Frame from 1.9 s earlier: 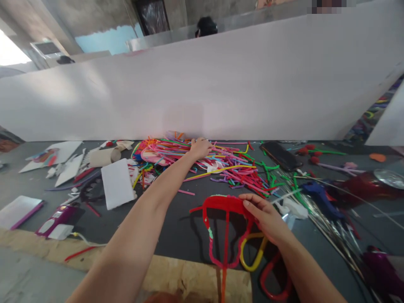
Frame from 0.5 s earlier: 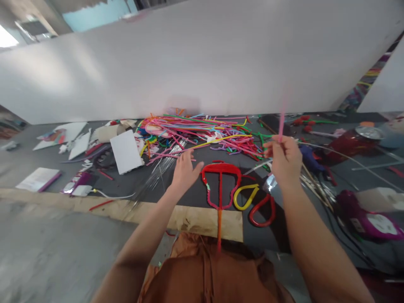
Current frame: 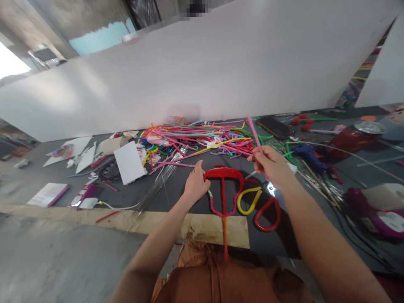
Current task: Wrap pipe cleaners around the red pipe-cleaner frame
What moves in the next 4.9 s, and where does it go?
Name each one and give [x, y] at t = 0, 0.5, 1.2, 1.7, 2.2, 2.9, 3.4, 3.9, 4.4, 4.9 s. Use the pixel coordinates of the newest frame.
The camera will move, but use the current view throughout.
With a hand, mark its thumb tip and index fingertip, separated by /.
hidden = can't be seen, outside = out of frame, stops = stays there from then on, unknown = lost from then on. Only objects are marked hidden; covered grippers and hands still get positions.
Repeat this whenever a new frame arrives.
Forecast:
red pipe-cleaner frame: [223, 193] [218, 188] [205, 186] [200, 183] [203, 184] [203, 185] [214, 175] stops
pink pipe cleaner: [254, 135] [238, 146] [233, 144] [232, 156] stops
left hand: [206, 181]/[204, 162] [201, 169]/[193, 149] [210, 171]/[216, 171] [201, 170]/[210, 170] [204, 173]/[213, 173] [204, 173]/[211, 173] [193, 165]/[197, 160] [193, 162]/[197, 166] [194, 164]/[195, 169] [192, 161]/[196, 161]
right hand: [254, 152]/[253, 153] [235, 171]/[233, 168] [234, 162]/[235, 154] [223, 174]/[221, 171] [222, 173]/[224, 179] [223, 174]/[227, 181] [235, 164]/[238, 169] stops

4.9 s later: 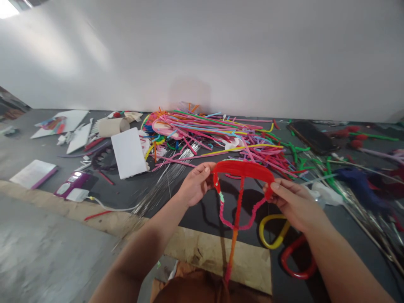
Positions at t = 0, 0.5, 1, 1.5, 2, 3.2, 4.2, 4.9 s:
red pipe-cleaner frame: [241, 197] [234, 198] [236, 199] [236, 203] [241, 216] [246, 216] [285, 207] [299, 216]
left hand: [211, 169]/[214, 168] [215, 171]/[216, 173] [217, 173]/[215, 173] [217, 174]/[214, 167] [258, 191]/[265, 189] [262, 202]/[257, 197] [282, 187]/[272, 181] [287, 188]/[291, 187]
right hand: [268, 184]/[269, 190] [270, 184]/[261, 190] [270, 184]/[266, 188] [271, 188]/[268, 190] [270, 195]/[264, 196] [269, 190]/[264, 194] [309, 180]/[304, 181] [349, 184]/[323, 163]

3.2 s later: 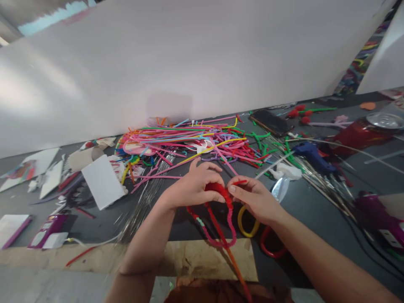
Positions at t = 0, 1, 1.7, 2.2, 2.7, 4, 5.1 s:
red pipe-cleaner frame: [213, 218] [239, 200] [245, 208] [240, 206] [240, 208] [225, 202] [207, 216]
left hand: [225, 200]/[222, 196] [232, 183]/[227, 179] [227, 186]/[234, 183] [225, 177]/[224, 179] [228, 178]/[225, 185] [216, 175]/[219, 174] [203, 193]/[204, 190]
right hand: [228, 187]/[228, 191] [254, 170]/[252, 172] [275, 168]/[259, 154] [249, 175]/[240, 170] [246, 177]/[236, 175] [240, 177]/[234, 175] [266, 228]/[269, 221]

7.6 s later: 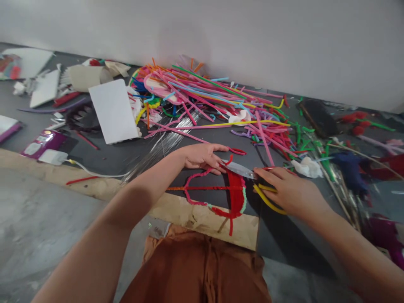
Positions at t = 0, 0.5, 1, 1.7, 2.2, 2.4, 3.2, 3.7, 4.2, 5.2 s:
red pipe-cleaner frame: [215, 189] [214, 189] [215, 189] [215, 189] [216, 188] [216, 188] [216, 153] [244, 160] [238, 163] [223, 189]
scissors with red and yellow handles: [260, 182] [259, 180] [261, 177] [256, 178] [274, 173] [285, 180] [283, 191] [303, 191] stops
left hand: [221, 168]/[230, 150] [219, 170]/[229, 150] [220, 170]/[229, 149] [221, 169]/[230, 149] [223, 167]/[230, 153] [232, 163]/[231, 164] [189, 127]/[192, 126] [214, 132]/[224, 136] [219, 138]/[215, 145] [236, 164]/[245, 162]
right hand: [262, 185]/[255, 169] [262, 183]/[253, 170] [260, 182]/[253, 166] [257, 180]/[250, 167] [267, 177]/[270, 160] [280, 181]/[284, 166] [278, 189]/[273, 174] [258, 161]/[249, 159] [255, 164]/[246, 163] [237, 183]/[231, 182]

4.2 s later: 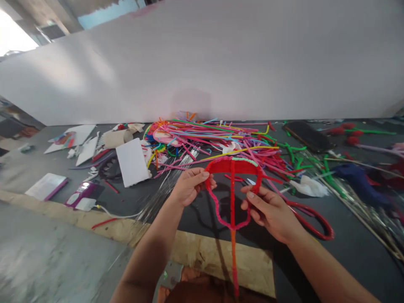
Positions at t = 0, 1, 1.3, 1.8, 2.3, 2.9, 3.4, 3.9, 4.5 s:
red pipe-cleaner frame: [232, 193] [224, 220] [219, 220] [215, 218] [216, 214] [215, 215] stops
scissors with red and yellow handles: [299, 212] [299, 212] [281, 209] [284, 209] [254, 205] [246, 200] [241, 200] [241, 201] [245, 199]
left hand: [210, 173]/[210, 178] [232, 193]/[240, 191] [228, 195]/[233, 194] [222, 189]/[224, 187] [217, 183]/[220, 182] [217, 185]/[220, 185] stops
right hand: [246, 192]/[242, 191] [236, 212]/[233, 211] [275, 210]/[272, 197] [301, 225]/[288, 198] [255, 216]/[254, 194] [248, 207]/[245, 189] [246, 206]/[240, 187] [245, 208]/[239, 188] [247, 204]/[244, 184]

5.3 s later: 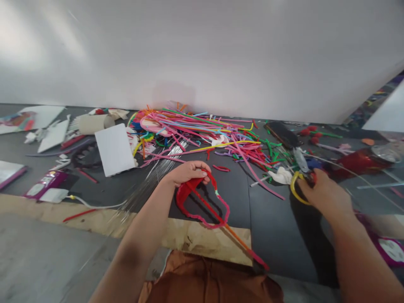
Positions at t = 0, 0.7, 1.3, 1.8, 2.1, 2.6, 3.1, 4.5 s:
red pipe-cleaner frame: [202, 199] [209, 207] [213, 214] stops
left hand: [208, 175]/[209, 172] [216, 179]/[218, 178] [225, 191]/[224, 191] stops
right hand: [300, 174]/[311, 171] [222, 195]/[215, 195] [228, 188]/[229, 196] stops

